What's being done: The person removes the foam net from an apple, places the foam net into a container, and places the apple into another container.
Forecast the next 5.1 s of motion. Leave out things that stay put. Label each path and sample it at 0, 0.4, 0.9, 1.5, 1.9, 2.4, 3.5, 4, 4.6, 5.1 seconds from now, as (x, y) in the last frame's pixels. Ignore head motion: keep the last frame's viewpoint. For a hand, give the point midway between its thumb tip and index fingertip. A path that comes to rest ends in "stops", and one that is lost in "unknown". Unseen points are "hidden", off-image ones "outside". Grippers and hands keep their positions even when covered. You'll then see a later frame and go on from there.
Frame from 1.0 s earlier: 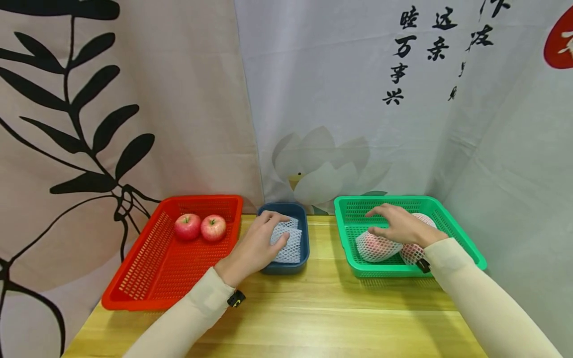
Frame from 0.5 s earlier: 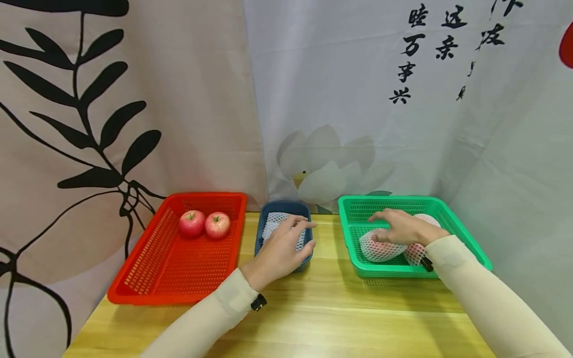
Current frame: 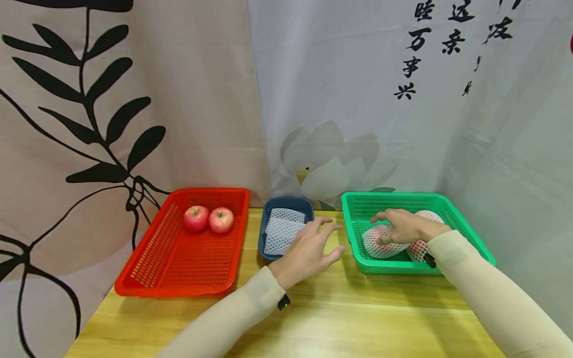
red apple: (382, 241) (382, 241) (380, 240) (378, 241) (378, 241) (379, 241) (382, 235) (379, 230) stops
white foam net: (384, 242) (384, 242) (380, 242) (378, 243) (379, 243) (379, 243) (379, 236) (377, 231) stops
left hand: (337, 237) (353, 238) (362, 238) stops

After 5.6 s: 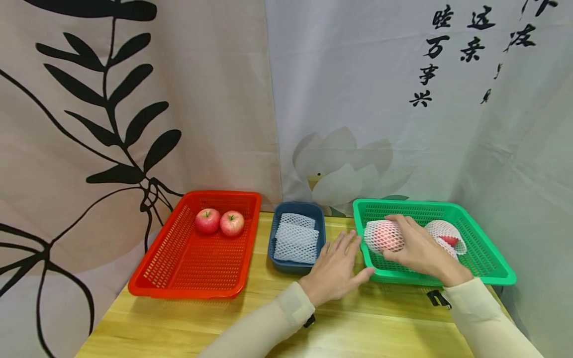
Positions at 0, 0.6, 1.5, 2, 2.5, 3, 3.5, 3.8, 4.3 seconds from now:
red apple: (386, 237) (379, 236) (358, 245) (343, 256) (329, 278) (319, 293) (317, 296) (316, 298) (321, 294)
white foam net: (383, 237) (377, 235) (355, 245) (340, 256) (327, 278) (318, 293) (316, 296) (315, 298) (320, 294)
left hand: (361, 250) (351, 253) (324, 255) (310, 258) (298, 265) (292, 276) (291, 285) stops
right hand: (377, 234) (372, 232) (349, 241) (331, 254) (319, 274) (311, 288) (309, 290) (307, 296) (313, 292)

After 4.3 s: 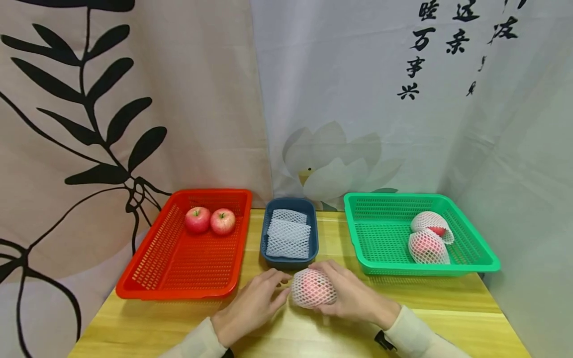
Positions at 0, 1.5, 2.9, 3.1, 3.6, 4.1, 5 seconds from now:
red apple: (314, 288) (315, 287) (297, 275) (295, 273) (289, 268) (287, 264) (284, 266)
white foam net: (313, 288) (320, 286) (311, 271) (311, 267) (311, 260) (316, 263) (324, 244)
left hand: (285, 284) (306, 285) (299, 272) (298, 270) (294, 264) stops
right hand: (306, 287) (309, 282) (322, 275) (322, 271) (317, 259) (323, 262) (322, 235)

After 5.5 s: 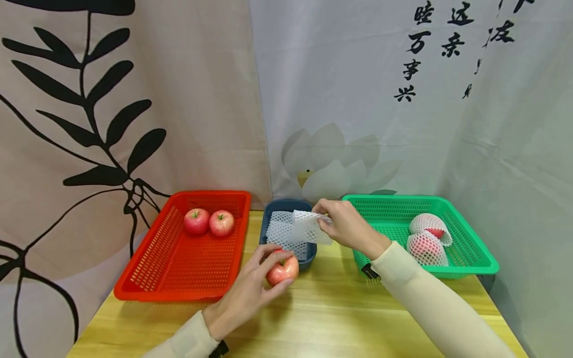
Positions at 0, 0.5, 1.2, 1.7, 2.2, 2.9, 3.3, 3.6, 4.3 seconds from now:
red apple: (282, 268) (285, 271) (286, 270) (286, 270) (286, 270) (287, 265) (283, 264) (275, 262) (258, 248)
white foam net: (311, 227) (298, 214) (285, 201) (284, 216) (284, 224) (285, 222) (285, 221) stops
left hand: (288, 269) (290, 270) (291, 269) (292, 270) (293, 270) (292, 265) (288, 262) (280, 258) (263, 242)
right hand: (311, 217) (299, 204) (286, 199) (282, 219) (280, 233) (283, 225) (286, 222) (290, 227) (311, 238)

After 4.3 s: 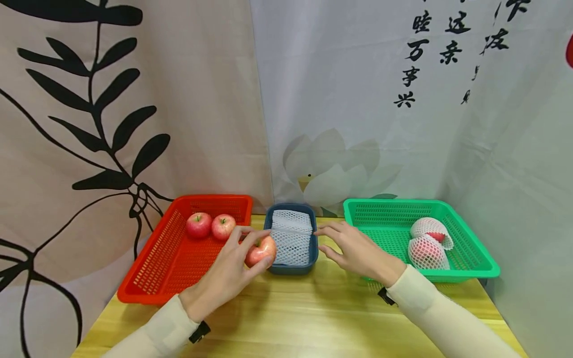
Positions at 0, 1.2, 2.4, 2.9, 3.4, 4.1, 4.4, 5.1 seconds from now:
red apple: (261, 251) (235, 234) (212, 227) (198, 235) (190, 245) (183, 250) stops
left hand: (266, 245) (237, 229) (214, 223) (202, 227) (194, 237) (190, 243) (188, 236) (218, 226)
right hand: (312, 241) (341, 237) (362, 231) (369, 229) (376, 227) (382, 225) (384, 224) (390, 218)

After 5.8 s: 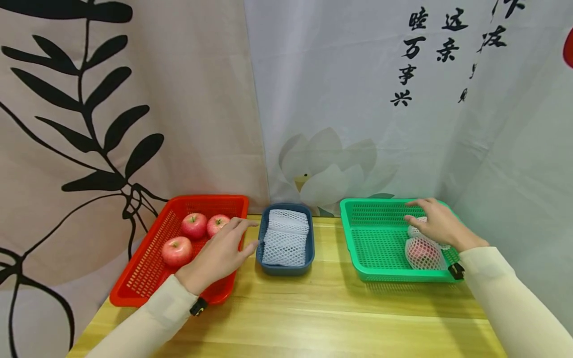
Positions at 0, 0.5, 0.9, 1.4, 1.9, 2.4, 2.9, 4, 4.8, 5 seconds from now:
apple in white foam net: (426, 232) (426, 232) (426, 232) (426, 232) (426, 232) (420, 228) (416, 227) (395, 226) (377, 214) (373, 212)
left hand: (253, 233) (281, 240) (298, 242) (318, 244) (342, 246) (358, 243) (359, 241) stops
right hand: (400, 211) (405, 208) (409, 210) (410, 213) (408, 217) (413, 220) (407, 229) (395, 223) (378, 213) (374, 211)

